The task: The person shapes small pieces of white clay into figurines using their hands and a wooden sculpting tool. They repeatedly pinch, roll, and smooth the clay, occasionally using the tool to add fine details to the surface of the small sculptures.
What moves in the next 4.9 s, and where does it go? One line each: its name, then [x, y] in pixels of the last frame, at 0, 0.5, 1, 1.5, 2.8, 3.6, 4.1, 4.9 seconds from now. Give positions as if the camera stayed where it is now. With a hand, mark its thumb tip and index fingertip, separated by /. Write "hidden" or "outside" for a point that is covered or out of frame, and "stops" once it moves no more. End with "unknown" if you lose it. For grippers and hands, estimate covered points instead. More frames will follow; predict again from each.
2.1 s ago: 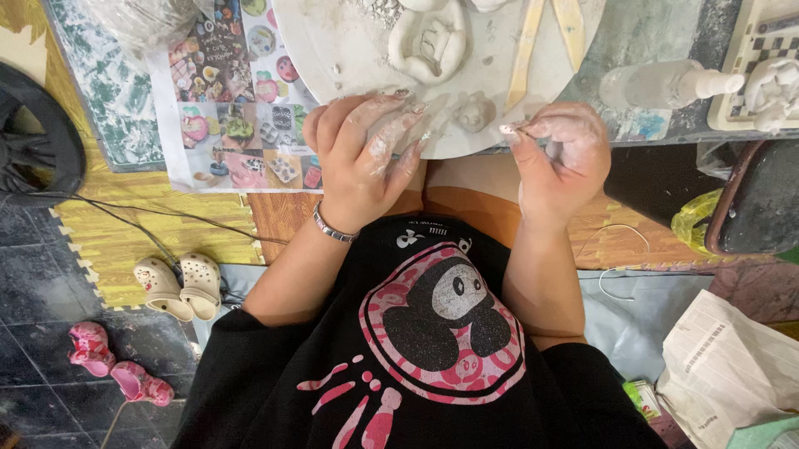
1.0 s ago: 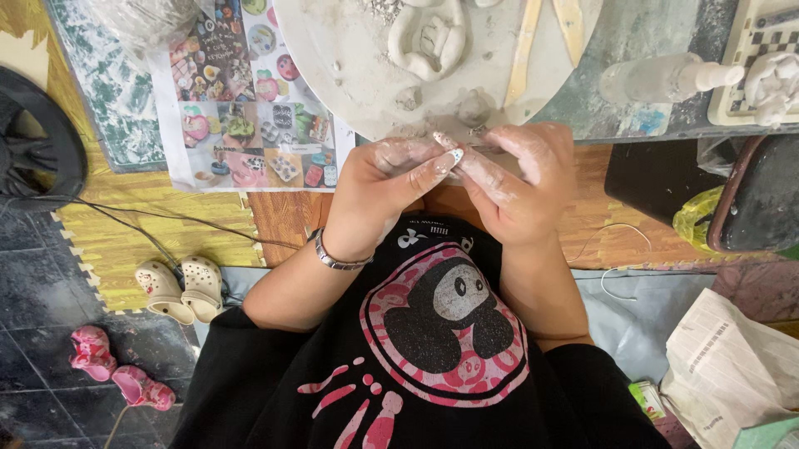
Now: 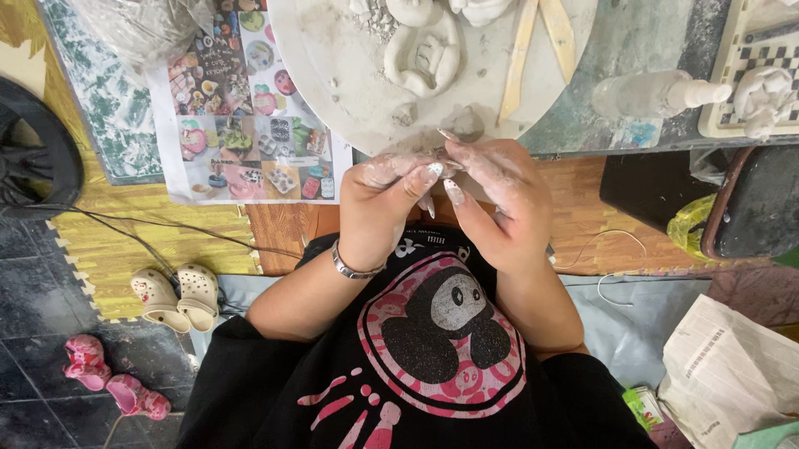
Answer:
left hand: [428, 174]/[437, 165] [431, 182]/[440, 173] [431, 171]/[433, 164] [392, 141]/[389, 140] [362, 96]/[359, 86] [372, 104]/[373, 116] [378, 103]/[379, 114] [390, 109]/[397, 130]
right hand: [455, 187]/[459, 145] [450, 189]/[451, 152] [441, 181]/[446, 145] [437, 151]/[440, 118] [510, 78]/[523, 71] [498, 82]/[505, 70] [510, 75]/[501, 49] [506, 100]/[516, 75]

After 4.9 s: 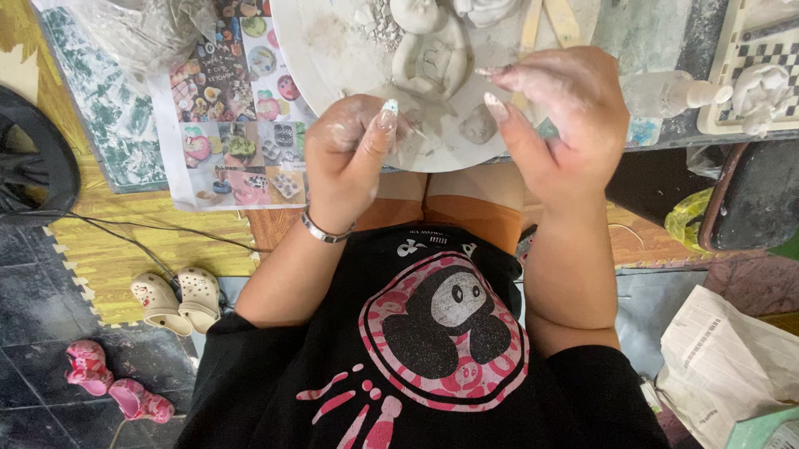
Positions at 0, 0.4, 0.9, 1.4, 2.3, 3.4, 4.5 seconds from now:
wooden sculpting tool: [531, 27] [527, 39] [534, 45] [638, 42] [614, 68] [533, 64] [531, 70]
left hand: [388, 116]/[395, 136] [389, 113]/[379, 104] [396, 117]/[387, 118] [408, 130]/[399, 127] [429, 150]/[430, 132] [436, 160]/[439, 142] [432, 159]/[442, 141]
right hand: [501, 106]/[510, 82] [514, 77]/[550, 57] [531, 79]/[560, 62] [585, 68]/[657, 16] [521, 111]/[526, 96] [485, 108]/[491, 110] [487, 108]/[493, 109]

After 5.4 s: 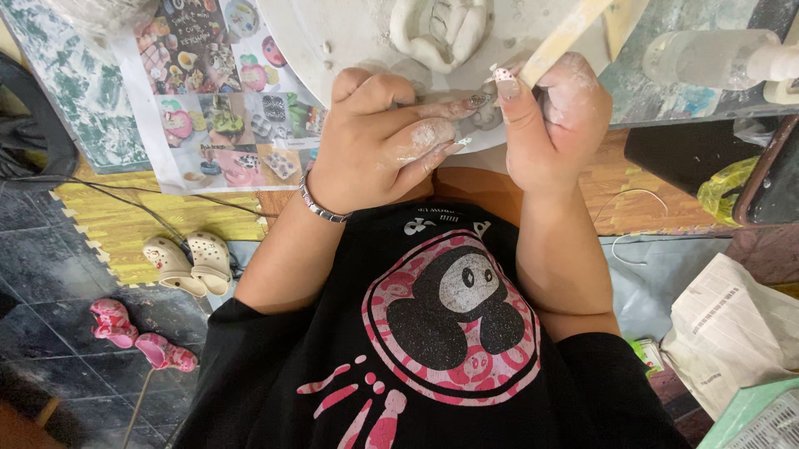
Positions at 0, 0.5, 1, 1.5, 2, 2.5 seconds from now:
wooden sculpting tool: [564, 37] [575, 43] [621, 28] [563, 25] stops
left hand: [445, 143]/[460, 122] [443, 144]/[453, 124] [447, 145]/[441, 130] [414, 148]/[409, 150] [439, 219]/[438, 208] [457, 211]/[451, 201]
right hand: [503, 80]/[514, 79] [518, 74]/[526, 65] [585, 41]/[591, 45] [578, 69]/[591, 65] [453, 235]/[454, 212] [462, 219]/[473, 200]

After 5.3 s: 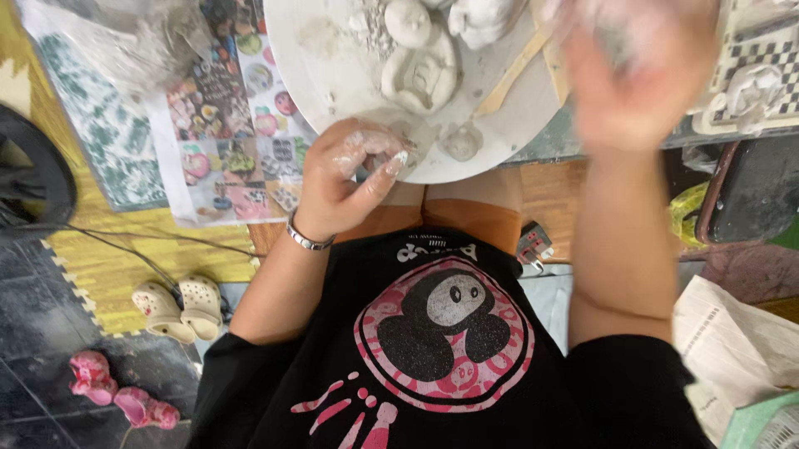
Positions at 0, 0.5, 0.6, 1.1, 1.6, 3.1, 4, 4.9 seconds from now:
left hand: [396, 162]/[399, 151] [427, 161]/[424, 122] [438, 160]/[425, 111] [436, 158]/[424, 106] [433, 159]/[429, 103] [441, 174]/[436, 110] [303, 115]/[399, 35] [270, 117]/[347, 20]
right hand: [567, 26]/[595, 21] [467, 148]/[479, 139] [463, 145]/[472, 132] [462, 155]/[464, 131] [488, 148]/[482, 124] [494, 158]/[564, 97] [403, 197]/[410, 190] [401, 283]/[387, 221]

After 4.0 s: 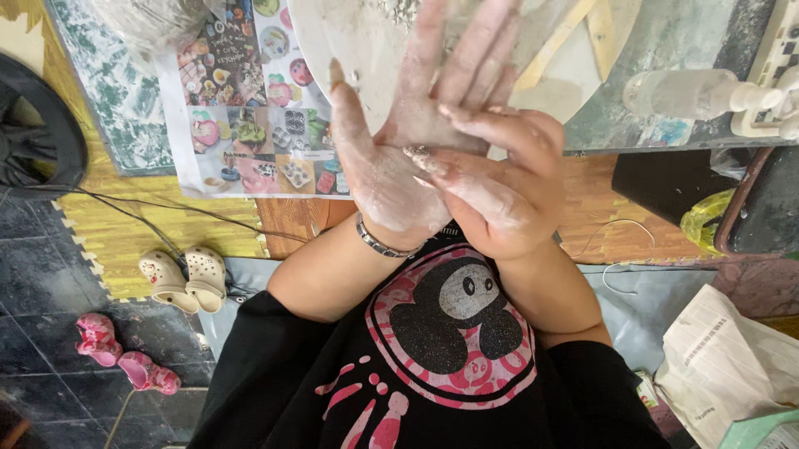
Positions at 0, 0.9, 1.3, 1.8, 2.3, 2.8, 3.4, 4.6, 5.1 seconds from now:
left hand: [327, 81]/[434, 3] [292, 81]/outside [282, 87]/outside [274, 78]/outside [282, 74]/outside [289, 77]/outside [289, 83]/[393, 1] [284, 96]/[377, 1] [285, 92]/outside
right hand: [426, 174]/[437, 166] [416, 264]/[408, 197] [425, 263]/[431, 202] [411, 263]/[409, 186] [423, 272]/[399, 194] [414, 269]/[397, 179] [427, 291]/[412, 210] [419, 273]/[429, 197] [421, 301]/[428, 228]

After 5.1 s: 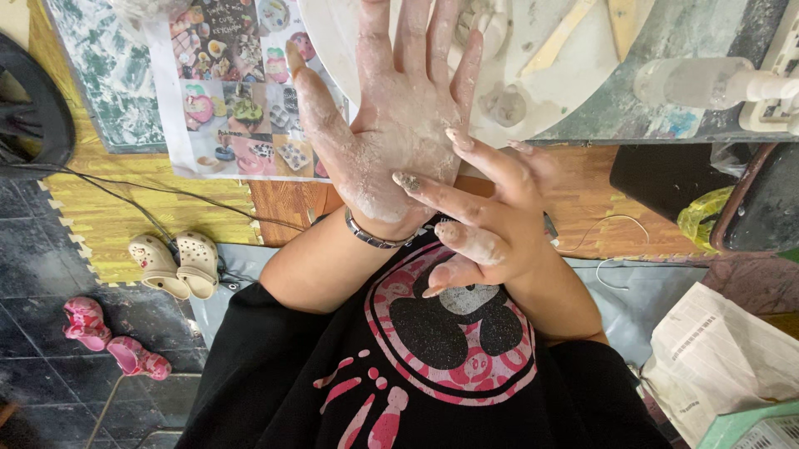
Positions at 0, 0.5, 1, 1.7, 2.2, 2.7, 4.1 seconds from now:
left hand: [291, 74]/outside [390, 118]/[406, 48] [472, 136]/[480, 79] [464, 137]/[481, 77] [461, 134]/[477, 77] stops
right hand: [429, 296]/[442, 221] [507, 206]/[579, 113] [498, 174]/[569, 106] [486, 171]/[553, 108] [490, 167]/[555, 105] [485, 174]/[544, 115] [479, 188]/[541, 160]

